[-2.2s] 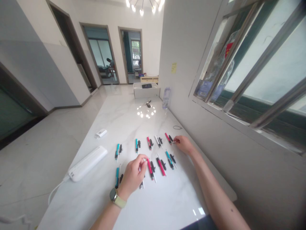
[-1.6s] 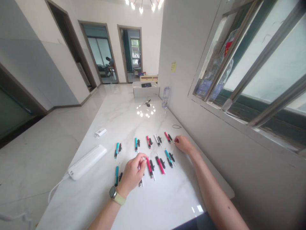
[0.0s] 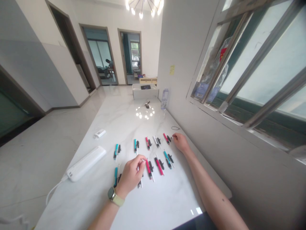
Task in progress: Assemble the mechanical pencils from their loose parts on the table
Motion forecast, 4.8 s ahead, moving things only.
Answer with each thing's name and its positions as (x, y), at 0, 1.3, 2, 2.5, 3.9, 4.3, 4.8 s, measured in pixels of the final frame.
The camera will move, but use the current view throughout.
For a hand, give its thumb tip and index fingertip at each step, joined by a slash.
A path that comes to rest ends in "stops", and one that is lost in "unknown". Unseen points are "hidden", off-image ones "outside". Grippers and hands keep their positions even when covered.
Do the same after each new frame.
left hand: (144, 162)/(146, 162) (145, 163)/(147, 163) (145, 163)/(147, 163) (145, 163)/(147, 163) (135, 156)/(137, 154) (109, 146)/(108, 144) (114, 152)/(115, 151)
right hand: (176, 137)/(172, 137) (174, 139)/(171, 139) (174, 140)/(171, 141) (175, 140)/(171, 140) (174, 137)/(172, 136) (174, 137)/(171, 136) (149, 143)/(146, 143)

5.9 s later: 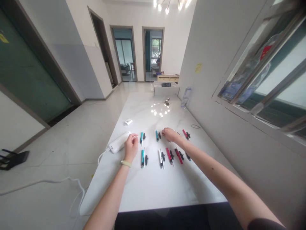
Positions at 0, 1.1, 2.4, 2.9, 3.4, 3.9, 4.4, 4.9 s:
left hand: (137, 138)/(138, 137) (138, 138)/(138, 138) (138, 138)/(139, 138) (142, 140)/(142, 140) (144, 140)/(143, 140) (144, 142)/(144, 142) (145, 141)/(146, 142) (146, 142)/(147, 142)
right hand: (165, 134)/(163, 136) (164, 135)/(160, 135) (186, 128)/(182, 128) (200, 133)/(196, 132) (193, 135)/(190, 133) (191, 135)/(187, 135) (178, 138)/(176, 139) (177, 137)/(175, 138)

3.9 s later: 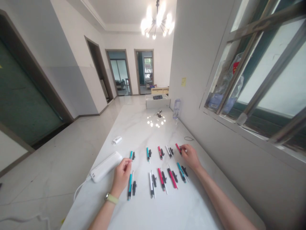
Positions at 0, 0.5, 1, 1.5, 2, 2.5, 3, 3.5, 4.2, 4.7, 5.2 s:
right hand: (184, 149)/(180, 150) (170, 154)/(168, 155) (170, 153)/(168, 154) (180, 153)/(174, 149) (179, 153)/(174, 147) (176, 155)/(168, 150) (181, 153)/(175, 149) (181, 154)/(175, 149) (175, 155)/(167, 151) (186, 149)/(181, 145) (190, 149)/(185, 145)

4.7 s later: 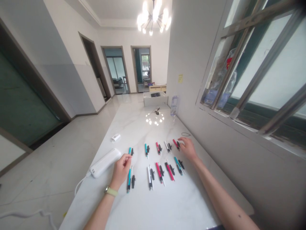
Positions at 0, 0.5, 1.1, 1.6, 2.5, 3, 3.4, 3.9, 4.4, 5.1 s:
teal pencil barrel: (129, 180) (129, 180) (129, 180) (129, 180) (129, 180) (129, 180) (129, 180) (129, 180) (122, 176) (133, 169)
thin white refill tube: (131, 178) (131, 178) (131, 178) (131, 178) (131, 178) (131, 178) (131, 178) (131, 178) (131, 178) (132, 171)
left hand: (131, 159)/(132, 159) (129, 158)/(131, 158) (128, 157)/(128, 157) (127, 157)/(127, 157) (121, 156)/(120, 145) (122, 155)/(120, 146) (125, 158)/(128, 156) (127, 179)/(128, 171) (122, 180)/(124, 174) (129, 171)/(132, 166)
right hand: (183, 144)/(178, 140) (187, 143)/(182, 140) (184, 146)/(180, 144) (185, 145)/(182, 143) (185, 137)/(184, 132) (186, 138)/(183, 133) (183, 142)/(181, 139) (179, 143)/(177, 142) (179, 144)/(177, 142) (179, 145)/(176, 145)

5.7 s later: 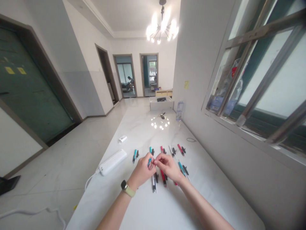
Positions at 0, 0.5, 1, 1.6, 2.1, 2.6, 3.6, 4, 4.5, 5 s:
teal pencil barrel: (150, 163) (141, 167) (146, 168) (148, 163) (151, 169) (148, 168) (153, 167) (150, 167) stops
left hand: (154, 164)/(153, 164) (146, 165)/(142, 169) (151, 168)/(150, 170) (150, 164)/(152, 163) (153, 163)/(152, 163) (151, 163)/(151, 162) (156, 169)/(155, 166) (154, 167)/(157, 165) (151, 165)/(156, 164) (151, 166)/(156, 166)
right hand: (154, 161)/(155, 165) (170, 151)/(169, 153) (163, 159)/(162, 160) (159, 161)/(158, 163) (161, 156)/(161, 160) (161, 156)/(161, 160) (158, 159)/(161, 163) (157, 161)/(158, 165) (160, 161)/(158, 164) (158, 163)/(157, 165)

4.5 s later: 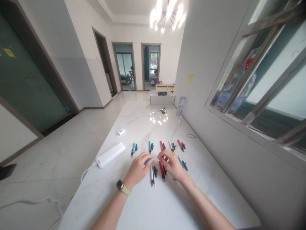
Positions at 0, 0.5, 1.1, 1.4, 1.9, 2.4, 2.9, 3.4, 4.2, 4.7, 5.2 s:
teal pencil barrel: (147, 161) (148, 161) (117, 150) (125, 152) (124, 152) (125, 153) (129, 152) (141, 160) (143, 160) (143, 160) (144, 162)
thin white refill tube: (154, 159) (154, 160) (123, 141) (132, 145) (130, 145) (132, 145) (135, 147) (147, 155) (150, 156) (149, 158) (150, 159)
black pencil cap with clip: hidden hidden (134, 176) (134, 174) (139, 173) (142, 173) (146, 173) stops
small metal pencil tip: hidden hidden hidden hidden hidden hidden (137, 159) (155, 152) (154, 154) (152, 156) (151, 158)
left hand: (151, 161)/(156, 160) (151, 162)/(156, 162) (123, 144)/(124, 146) (131, 147)/(133, 149) (129, 146)/(131, 149) (130, 147)/(133, 149) (134, 148)/(135, 151) (147, 157)/(148, 159) (148, 157)/(149, 160) stops
right hand: (161, 156)/(158, 159) (158, 159)/(156, 161) (150, 165)/(150, 169) (132, 178)/(133, 174) (135, 174)/(135, 176) (140, 170)/(140, 171) (144, 159)/(138, 162) (158, 150)/(158, 151) (157, 153)/(156, 154) (154, 156)/(152, 155) (154, 158)/(151, 158)

